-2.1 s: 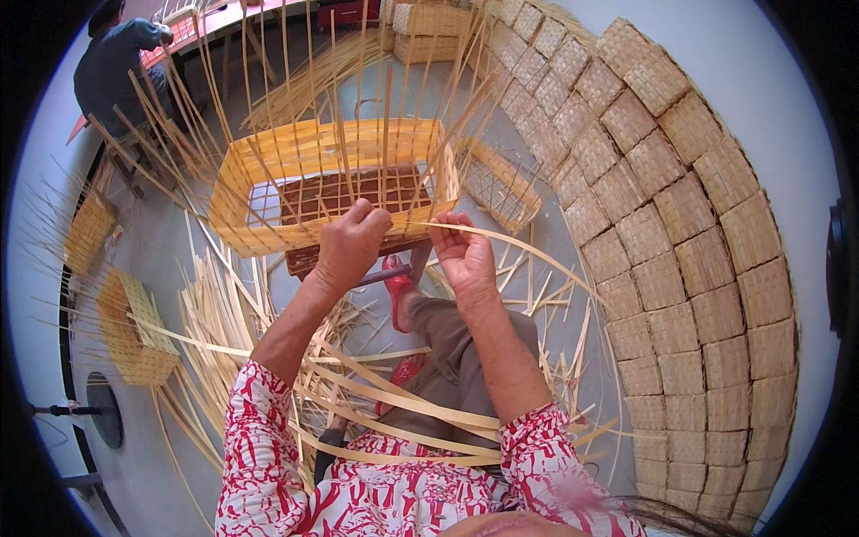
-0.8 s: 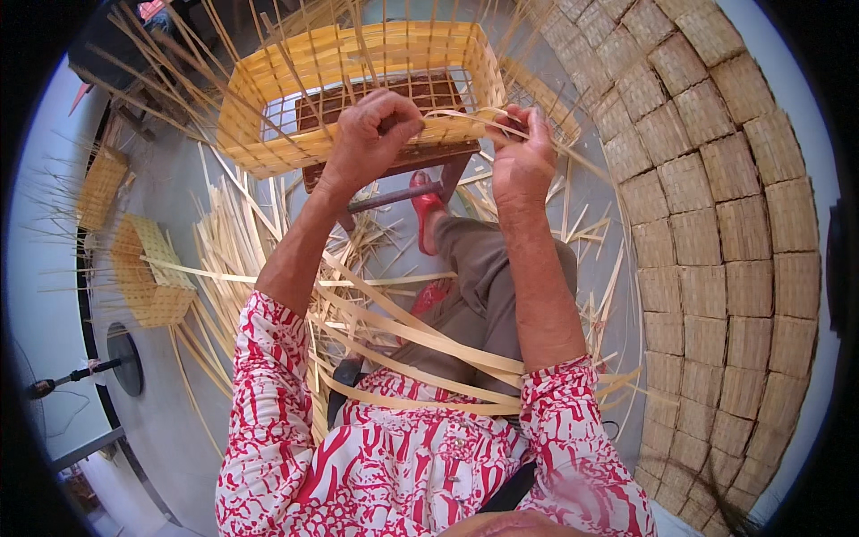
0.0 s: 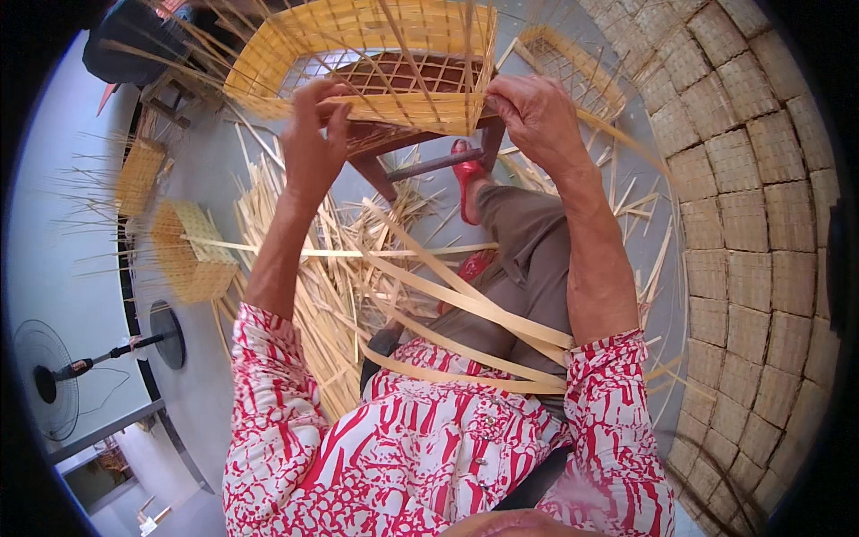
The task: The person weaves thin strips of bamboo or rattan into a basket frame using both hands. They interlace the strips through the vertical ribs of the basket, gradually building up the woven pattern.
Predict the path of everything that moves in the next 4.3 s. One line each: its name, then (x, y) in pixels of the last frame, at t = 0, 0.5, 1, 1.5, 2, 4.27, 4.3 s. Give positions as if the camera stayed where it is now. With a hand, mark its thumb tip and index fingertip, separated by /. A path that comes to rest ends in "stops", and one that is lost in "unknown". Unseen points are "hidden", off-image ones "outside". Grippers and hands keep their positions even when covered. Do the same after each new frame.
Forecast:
partly woven yellow bamboo basket: (365, 62) (361, 73) (358, 84) (366, 64) (355, 54) (387, 60) (388, 60)
thin bamboo weaving strip: (591, 121) (584, 113) (568, 110) (568, 98) (498, 34) (467, 45) (468, 50)
left hand: (345, 104)/(332, 85) (435, 111)/(432, 103) (422, 126)/(421, 121) (409, 156)/(412, 145) (387, 132)/(381, 134) (388, 125)/(384, 121) (387, 125)/(383, 121)
right hand: (491, 98)/(492, 90) (457, 110)/(463, 105) (441, 118)/(466, 109) (426, 149)/(465, 132) (457, 105)/(446, 98) (541, 70)/(522, 73) (538, 70)/(520, 75)

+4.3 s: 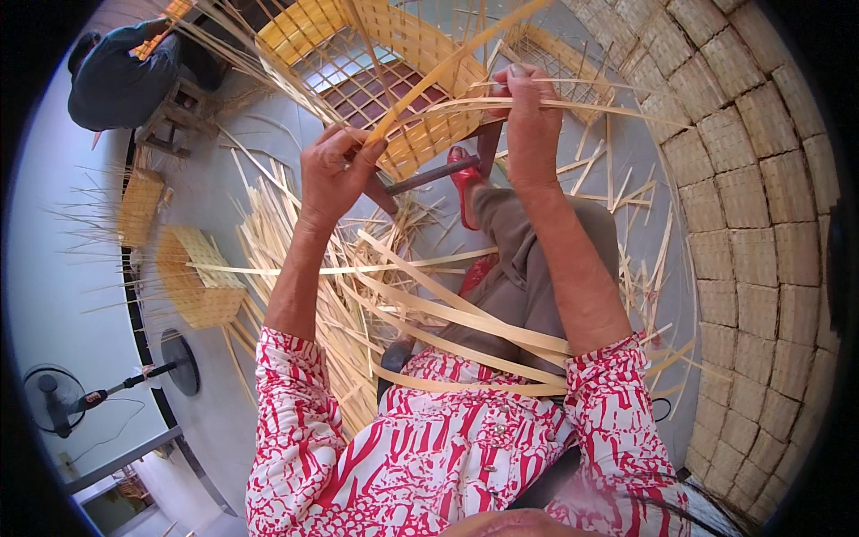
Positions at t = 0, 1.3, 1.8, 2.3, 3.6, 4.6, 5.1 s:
partly woven yellow bamboo basket: (373, 78) (388, 98) (379, 97) (382, 108) (364, 98) (366, 102) (350, 104)
thin bamboo weaving strip: (450, 60) (515, 94) (506, 90) (504, 96) (515, 105) (500, 92) (517, 122)
left hand: (379, 142)/(374, 138) (355, 154)/(350, 145) (347, 144)/(281, 126) (326, 109)/(299, 88) (398, 107)/(395, 111) (394, 126)/(391, 121) (395, 146)/(387, 139)
right hand: (520, 74)/(502, 81) (514, 90)/(510, 92) (490, 96)/(487, 92) (491, 102)/(478, 95) (430, 118)/(420, 111) (422, 116)/(413, 111) (414, 144)/(424, 135)

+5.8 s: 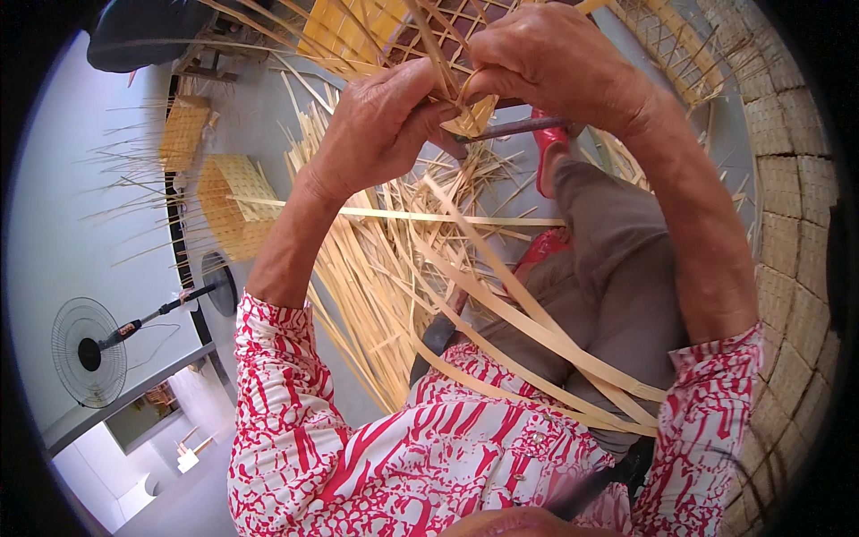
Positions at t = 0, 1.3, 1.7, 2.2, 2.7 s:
partly woven yellow bamboo basket: (416, 34) outside outside outside outside
thin bamboo weaving strip: (585, 8) (572, 21) (580, 6) outside outside
left hand: (448, 106)/(448, 94) (440, 68)/(419, 60) (431, 68)/(415, 58) (425, 67)/(410, 62) (383, 55)/(379, 48)
right hand: (470, 86)/(504, 65) outside outside outside/(489, 4) outside/(506, 8)

